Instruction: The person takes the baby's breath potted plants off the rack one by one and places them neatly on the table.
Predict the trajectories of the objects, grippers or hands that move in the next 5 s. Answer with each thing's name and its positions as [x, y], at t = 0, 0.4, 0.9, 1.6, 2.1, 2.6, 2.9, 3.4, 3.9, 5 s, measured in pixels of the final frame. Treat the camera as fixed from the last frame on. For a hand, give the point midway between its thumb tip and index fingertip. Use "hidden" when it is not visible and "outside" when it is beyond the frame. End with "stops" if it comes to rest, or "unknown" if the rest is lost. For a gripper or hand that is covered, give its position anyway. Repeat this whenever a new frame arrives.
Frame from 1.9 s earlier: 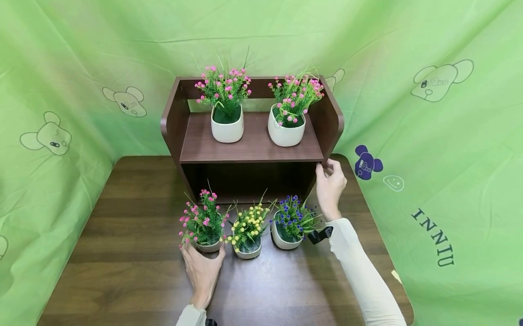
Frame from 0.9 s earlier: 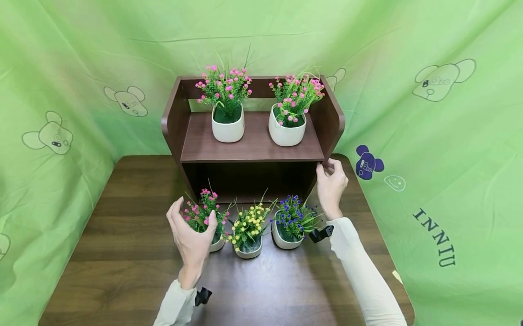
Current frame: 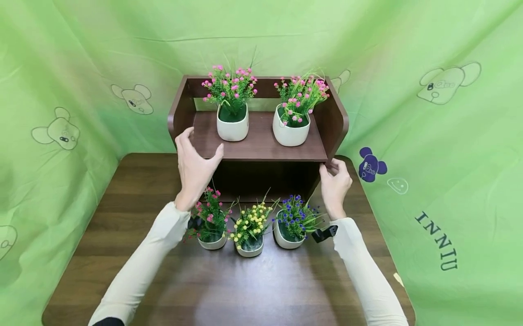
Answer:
pink flowers in a white pot: [232, 112] [232, 112] [232, 112] [232, 112] [232, 111] [224, 118] [219, 129] [203, 151] [187, 169] [158, 200]
left hand: [221, 137] [229, 119] [239, 118] [247, 119] [246, 118] [238, 125] [232, 137] [217, 159] [202, 178] [173, 209]

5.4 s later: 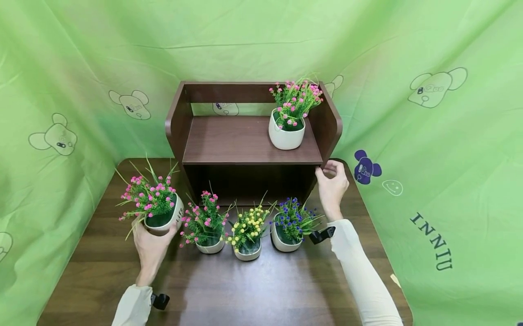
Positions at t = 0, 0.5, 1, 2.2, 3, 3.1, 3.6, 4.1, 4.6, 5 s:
pink flowers in a white pot: [161, 211] [165, 219] [166, 220] [169, 224] stops
left hand: [175, 218] [182, 224] [184, 227] [186, 233] [182, 235] [176, 236] [145, 227] [158, 215] [170, 203] [190, 187]

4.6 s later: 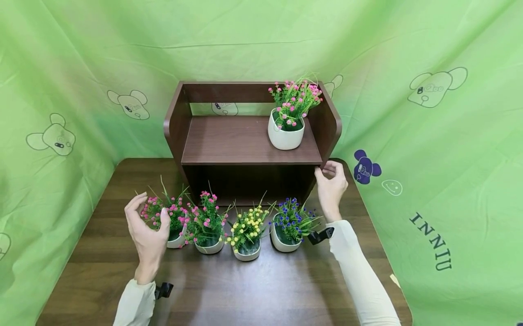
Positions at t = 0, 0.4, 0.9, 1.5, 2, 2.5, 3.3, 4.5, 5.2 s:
left hand: [169, 204] [189, 187] [212, 174] [194, 158] [191, 152] stops
right hand: [335, 166] [335, 166] [335, 166] [335, 165] [337, 165] [338, 163] [320, 148] [302, 125] [306, 128]

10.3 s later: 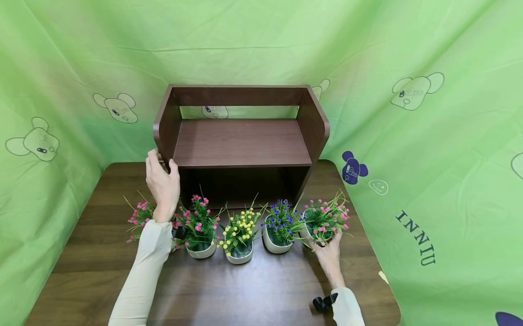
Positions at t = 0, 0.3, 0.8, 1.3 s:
right hand: [336, 230] [338, 226] [343, 217] [339, 198]

